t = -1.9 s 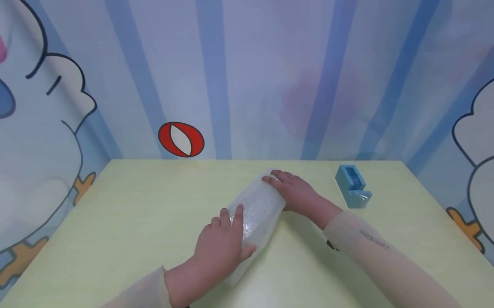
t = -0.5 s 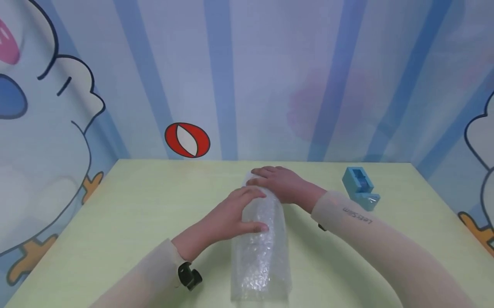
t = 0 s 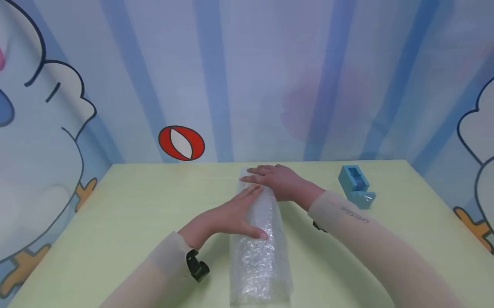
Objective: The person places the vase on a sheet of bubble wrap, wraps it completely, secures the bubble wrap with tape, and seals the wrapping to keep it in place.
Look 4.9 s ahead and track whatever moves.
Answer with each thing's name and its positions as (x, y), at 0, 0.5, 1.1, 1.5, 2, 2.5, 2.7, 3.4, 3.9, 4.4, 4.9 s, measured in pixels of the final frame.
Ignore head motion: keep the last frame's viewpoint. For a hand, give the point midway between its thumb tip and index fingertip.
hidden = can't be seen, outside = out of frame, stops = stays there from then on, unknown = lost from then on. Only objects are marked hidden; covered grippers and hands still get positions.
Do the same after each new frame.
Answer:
strip of clear tape: (370, 198) (370, 198) (370, 198) (370, 198) (370, 198) (370, 201) (370, 209) (365, 208) (364, 207) (357, 207) (350, 207)
right hand: (251, 187) (260, 180) (302, 168) (333, 173) (365, 186) (364, 200) (359, 203) (355, 205) (354, 203) unknown

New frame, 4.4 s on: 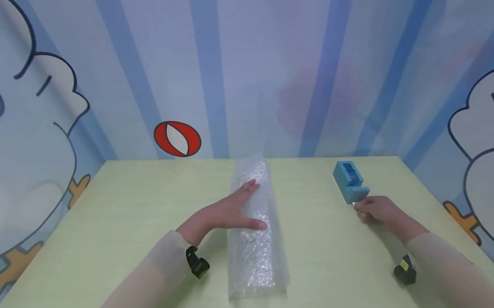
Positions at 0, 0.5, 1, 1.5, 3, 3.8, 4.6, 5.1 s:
strip of clear tape: (352, 203) (346, 202) (277, 184) (261, 190) (259, 195) (266, 194) (273, 203) (273, 206)
left hand: (260, 200) (260, 199) (262, 203) (266, 213) stops

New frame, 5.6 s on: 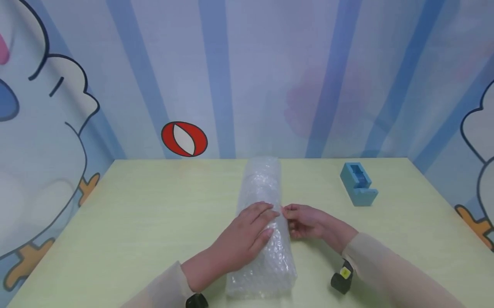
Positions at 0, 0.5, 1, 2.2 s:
bubble-wrapped vase: (262, 226) (261, 226) (261, 224) (262, 198)
left hand: (273, 216) (256, 203) (246, 203) unknown
right hand: (276, 207) (276, 207) (273, 206) (275, 186)

